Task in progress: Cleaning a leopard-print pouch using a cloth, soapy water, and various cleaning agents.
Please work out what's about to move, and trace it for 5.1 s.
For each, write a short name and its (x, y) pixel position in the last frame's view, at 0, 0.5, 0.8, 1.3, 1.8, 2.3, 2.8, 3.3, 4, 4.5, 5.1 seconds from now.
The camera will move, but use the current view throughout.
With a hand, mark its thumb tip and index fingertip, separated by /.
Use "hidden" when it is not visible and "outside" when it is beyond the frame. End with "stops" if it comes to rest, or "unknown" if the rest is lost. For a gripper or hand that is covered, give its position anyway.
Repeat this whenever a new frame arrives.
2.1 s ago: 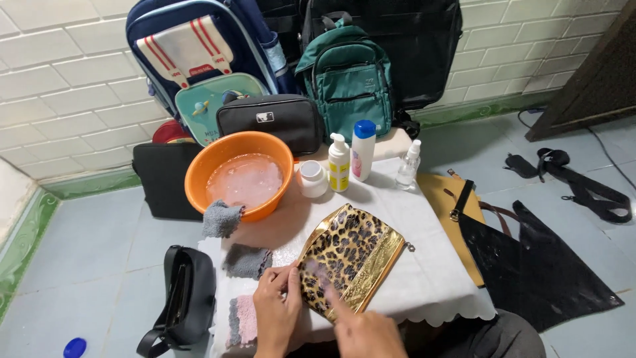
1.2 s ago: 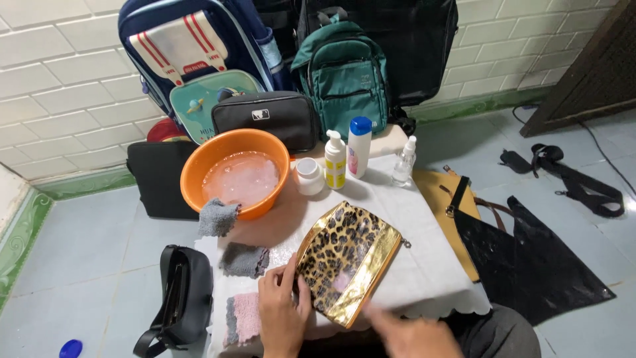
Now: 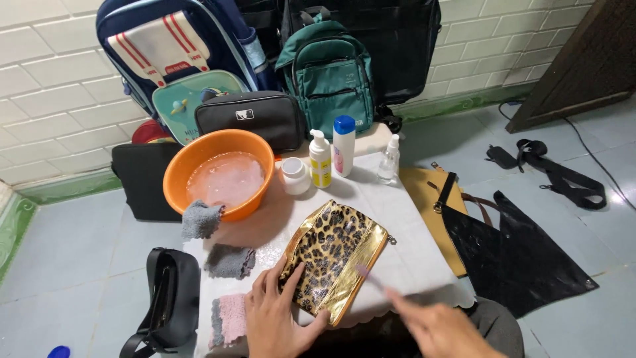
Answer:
pink toothbrush: (382, 286) (393, 266) (370, 294) (376, 275) (395, 253) (344, 328) (363, 305) (357, 306) (344, 287) (345, 228) (351, 240)
left hand: (328, 313)/(302, 265) (327, 311)/(301, 264) (326, 312)/(302, 263) (324, 312)/(300, 265) (323, 312)/(300, 266) (326, 312)/(300, 267) (324, 308)/(300, 265) (317, 303)/(300, 262) (291, 287)/(284, 258) (287, 277)/(284, 258) (288, 280)/(284, 261)
right hand: (407, 318)/(388, 288) (408, 300)/(403, 269) (383, 341)/(381, 296) (380, 314)/(383, 274) (394, 294)/(399, 257) (355, 343)/(372, 306) (382, 357)/(376, 311) (373, 350)/(368, 306) (361, 318)/(349, 285) (367, 259)/(349, 225) (375, 264)/(354, 235)

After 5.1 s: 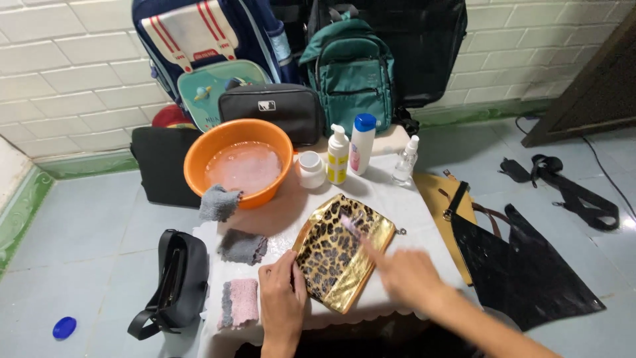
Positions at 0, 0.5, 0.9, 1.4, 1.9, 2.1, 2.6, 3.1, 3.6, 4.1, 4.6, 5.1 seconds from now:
pink toothbrush: (361, 237) (387, 233) (357, 287) (361, 235) (334, 291) (360, 267) (371, 258) (389, 233) (386, 224) (390, 227) (402, 238) (378, 271)
right hand: (384, 262)/(364, 232) (402, 257)/(393, 227) (386, 322)/(357, 295) (379, 258)/(367, 238) (368, 323)/(341, 298) (387, 297)/(367, 274) (390, 273)/(375, 260) (410, 255)/(392, 240) (410, 246)/(392, 228) (414, 253)/(394, 228) (429, 264)/(411, 241) (406, 302)/(381, 269)

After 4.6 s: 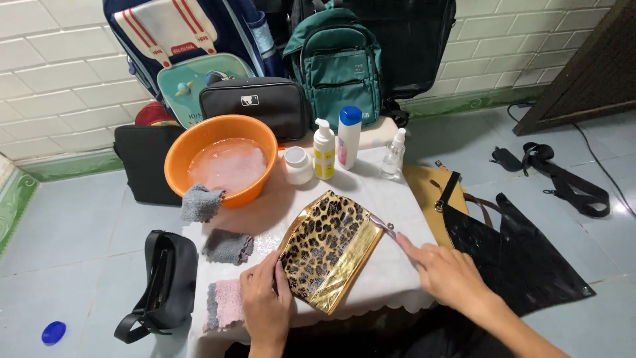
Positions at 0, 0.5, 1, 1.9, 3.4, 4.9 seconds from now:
pink toothbrush: (394, 233) (369, 267) (344, 282) (334, 229) (323, 238) (317, 278)
right hand: (420, 259)/(403, 235) (398, 297)/(372, 265) (378, 304)/(349, 286) (358, 244)/(331, 224) (348, 257)/(326, 233) (344, 300)/(316, 281)

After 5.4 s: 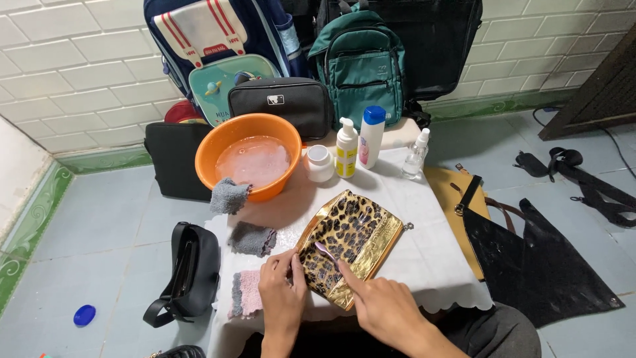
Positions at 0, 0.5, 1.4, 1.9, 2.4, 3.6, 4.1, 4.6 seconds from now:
pink toothbrush: (336, 261) (318, 270) (323, 295) (333, 295) (343, 299) (351, 236) (336, 250) (338, 232)
left hand: (297, 262)/(297, 252) (293, 259)/(295, 251) (299, 264)/(298, 252) (300, 265)/(298, 249) (301, 266)/(299, 251) (305, 274)/(307, 250) stops
right hand: (359, 293)/(344, 261) (341, 301)/(325, 270) (353, 320)/(327, 290) (377, 320)/(341, 296) (384, 329)/(351, 297) (371, 262)/(354, 228) (356, 270)/(335, 249) (366, 262)/(344, 232)

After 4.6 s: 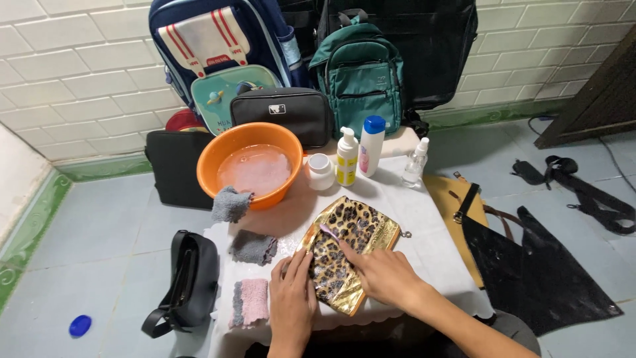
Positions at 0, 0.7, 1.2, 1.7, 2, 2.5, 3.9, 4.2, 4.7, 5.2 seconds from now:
pink toothbrush: (339, 240) (359, 224) (372, 220) (372, 222) (380, 230) (376, 266) (340, 241) (336, 253) (373, 260) (387, 245)
left hand: (308, 286)/(309, 255) (309, 282)/(309, 254) (308, 283)/(308, 255) (308, 284)/(309, 255) (309, 283)/(309, 256) (346, 294)/(309, 254) (349, 294)/(310, 256) (348, 294)/(310, 256) (348, 297)/(309, 256) (333, 294)/(308, 255)
right hand: (366, 269)/(344, 240) (383, 254)/(365, 219) (383, 250)/(380, 220) (382, 259)/(380, 217) (400, 269)/(387, 228) (403, 289)/(377, 264) (358, 274)/(345, 241) (355, 285)/(340, 253) (388, 283)/(369, 251) (414, 271)/(394, 245)

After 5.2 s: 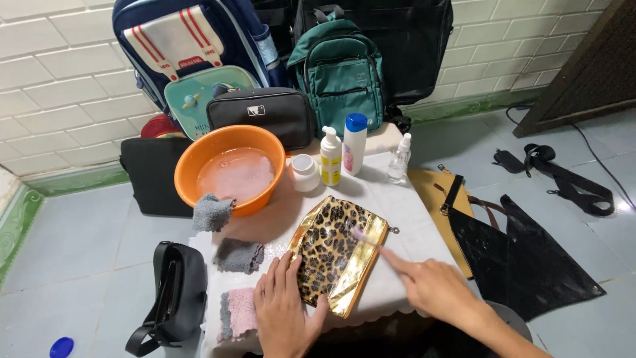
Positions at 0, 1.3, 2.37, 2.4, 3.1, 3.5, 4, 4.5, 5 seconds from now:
pink toothbrush: (377, 246) (388, 277) (375, 246) (375, 237) (342, 232) (319, 273) (324, 250) (300, 270) (308, 254)
left hand: (324, 298)/(296, 260) (330, 302)/(297, 260) (332, 303)/(299, 260) (331, 303)/(299, 260) (295, 276)/(286, 267) (291, 276)/(287, 269) (288, 275)/(285, 276) (282, 277)/(280, 273) (280, 277)/(278, 270)
right hand: (405, 271)/(383, 245) (412, 308)/(394, 280) (392, 279)/(374, 257) (394, 264)/(380, 240) (363, 258)/(348, 236) (338, 305)/(321, 271) (340, 283)/(330, 249) (312, 312)/(304, 271) (318, 289)/(314, 253)

